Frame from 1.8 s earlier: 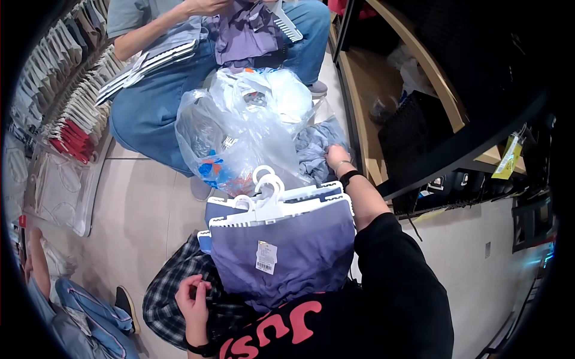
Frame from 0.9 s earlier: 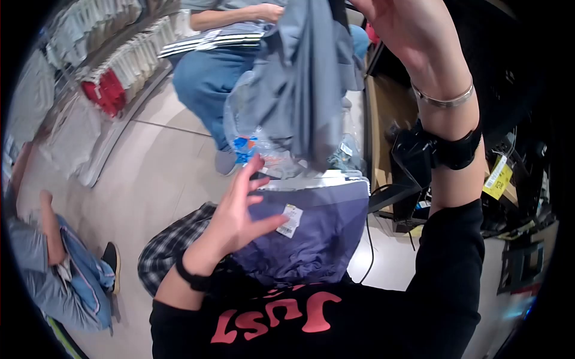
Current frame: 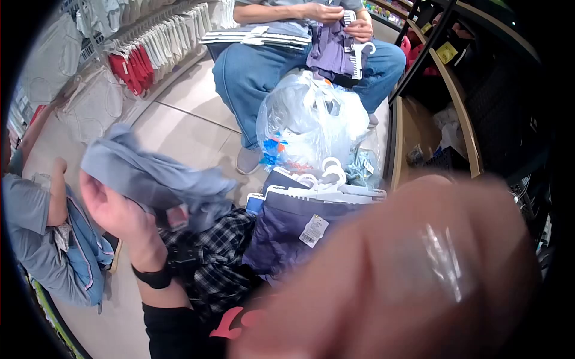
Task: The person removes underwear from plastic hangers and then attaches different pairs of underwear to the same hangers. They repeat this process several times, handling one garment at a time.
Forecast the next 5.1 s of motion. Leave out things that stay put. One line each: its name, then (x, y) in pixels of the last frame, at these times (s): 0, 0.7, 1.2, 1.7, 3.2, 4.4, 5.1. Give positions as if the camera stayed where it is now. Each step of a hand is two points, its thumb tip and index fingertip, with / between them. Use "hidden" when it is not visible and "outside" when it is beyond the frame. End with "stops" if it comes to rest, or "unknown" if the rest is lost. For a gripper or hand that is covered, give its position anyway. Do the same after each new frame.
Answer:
gray-blue underwear: (157, 180) (163, 159) (160, 161) (162, 172) (129, 199) (86, 245) (86, 241)
white plastic comb hanger: hidden hidden hidden hidden (314, 93) (279, 319) (195, 330)
left hand: (113, 164)/(99, 149) (131, 148)/(120, 132) (135, 172)/(118, 157) (131, 182)/(112, 171) (89, 202)/(70, 175) unknown
right hand: outside (313, 325)/outside (302, 133)/(300, 134) (310, 155)/(311, 149) (354, 85)/(349, 78) (260, 301)/(226, 296) (190, 302)/(181, 298)

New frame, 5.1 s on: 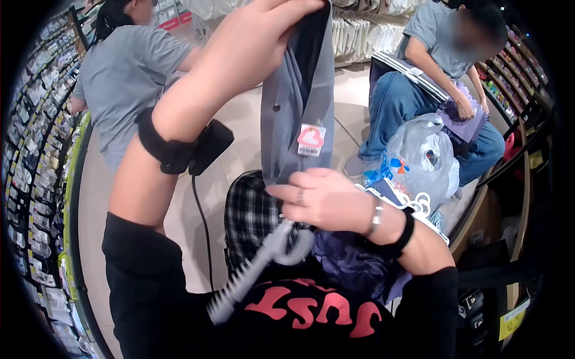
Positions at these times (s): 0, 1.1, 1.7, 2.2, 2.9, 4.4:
gray-blue underwear: (298, 103) (379, 141) (382, 142) (278, 182) (261, 208) (256, 196)
white plastic comb hanger: (279, 241) (378, 105) (361, 44) (426, 112) (354, 224) (295, 200)
left hand: (289, 28)/(318, 5) (310, 213)/(310, 211) (323, 220)/(323, 203) (153, 144)/(161, 135) (203, 225)/(209, 214) (230, 214)/(232, 217)
right hand: (298, 214)/(294, 206) (434, 89)/(431, 85) (437, 70)/(445, 68) (445, 134)/(452, 117) (375, 226)/(378, 222) (303, 187)/(291, 183)

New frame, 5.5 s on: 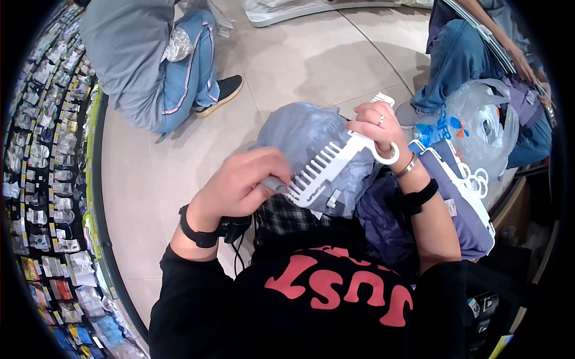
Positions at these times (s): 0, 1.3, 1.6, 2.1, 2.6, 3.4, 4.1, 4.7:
gray-blue underwear: (310, 148) (318, 153) (346, 148) (344, 151) (341, 147) (331, 144) (331, 143) (322, 144)
white plastic comb hanger: (352, 148) (326, 127) (336, 131) (336, 132) (338, 130) (346, 137) stops
left hand: (279, 183)/(284, 181) (299, 179)/(312, 167) (313, 176)/(324, 164) (320, 180)/(331, 163) (310, 186)/(332, 163) (308, 177)/(312, 173) (312, 166)/(321, 167) (319, 191)/(325, 188)
right hand: (361, 133)/(350, 126) (325, 155)/(348, 121) (300, 189)/(323, 145) (306, 182)/(328, 152) (313, 179)/(332, 153) (321, 181)/(340, 158) (338, 176)/(339, 164) (337, 194)/(338, 179)

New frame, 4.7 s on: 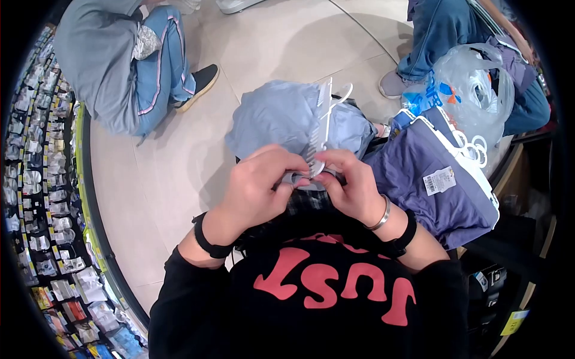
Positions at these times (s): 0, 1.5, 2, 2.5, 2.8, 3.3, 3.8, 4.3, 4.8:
gray-blue underwear: (295, 121) (295, 125) (297, 124) (298, 123) (294, 123) (292, 119) (342, 139) (353, 145) (320, 133)
white plastic comb hanger: (323, 115) (334, 98) (342, 102) (343, 104) (340, 104) (345, 66) outside outside outside
left hand: (297, 174)/(302, 171) (303, 178)/(297, 169) (302, 174)/(295, 170) (305, 174)/(297, 170) (311, 179)/(305, 172) (336, 153)/(318, 109) (275, 96)/(293, 55) (271, 80)/(291, 22) (270, 38)/(285, 14)
right hand: (319, 176)/(318, 159) (323, 156)/(309, 155) (323, 161)/(313, 154) (325, 162)/(314, 153) (332, 160)/(315, 150) (347, 138)/(316, 114) unknown

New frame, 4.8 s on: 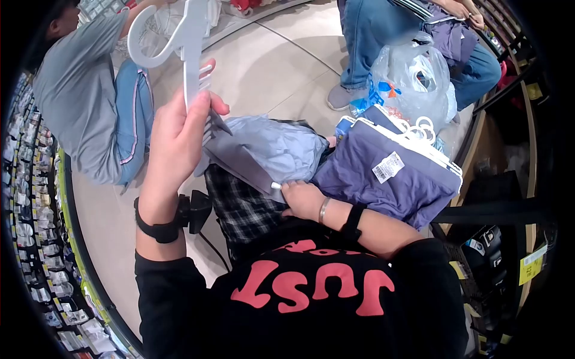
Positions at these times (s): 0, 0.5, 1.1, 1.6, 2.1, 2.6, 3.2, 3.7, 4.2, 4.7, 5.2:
gray-blue underwear: (265, 153) (275, 101) (366, 55) outside (264, 155) (256, 159) stops
white plastic comb hanger: (193, 27) outside outside outside (223, 168) (217, 177) (218, 172) (221, 168) (225, 162) stops
left hand: (204, 92)/(213, 70) (174, 27)/(178, 10) (230, 25)/outside outside (191, 169)/(197, 143) (255, 198)/(265, 202) (259, 201)/(264, 208) (264, 203)/(267, 210) (256, 189)/(269, 196) (256, 189)/(271, 197) (260, 190)/(272, 192)
right hand: (285, 209)/(288, 190) (374, 75)/(368, 64) (489, 4)/(480, 3) unknown

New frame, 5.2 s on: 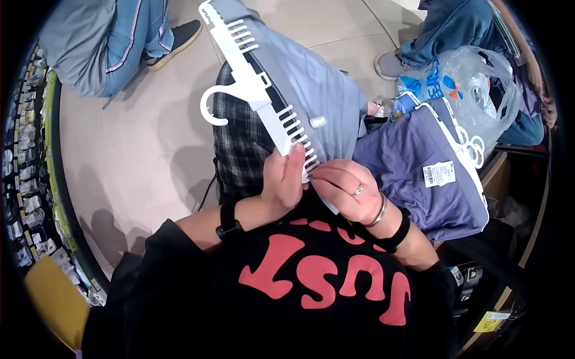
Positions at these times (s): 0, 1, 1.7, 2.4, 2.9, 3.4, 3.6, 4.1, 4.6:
gray-blue underwear: (310, 99) (319, 94) (319, 87) (319, 92) (324, 98) (326, 93) (328, 92) (325, 99) (332, 85)
white plastic comb hanger: (254, 92) (270, 87) (267, 87) (281, 85) (293, 82) (283, 73) (289, 73) (286, 75) (287, 69)
left hand: (297, 147)/(310, 153) (299, 163)/(306, 146) (294, 161)/(304, 143) (299, 159)/(296, 148) (296, 159)/(301, 144) (289, 157)/(304, 149) (292, 155)/(304, 146) (292, 147)/(289, 127) (299, 143)/(298, 121)
right hand: (324, 188)/(321, 181) (331, 189)/(330, 177) (336, 173)/(313, 137) (311, 179)/(320, 149) (326, 171)/(323, 161) (325, 186)/(308, 168) (324, 184)/(308, 164) (314, 193)/(296, 175) (318, 135)/(325, 127)

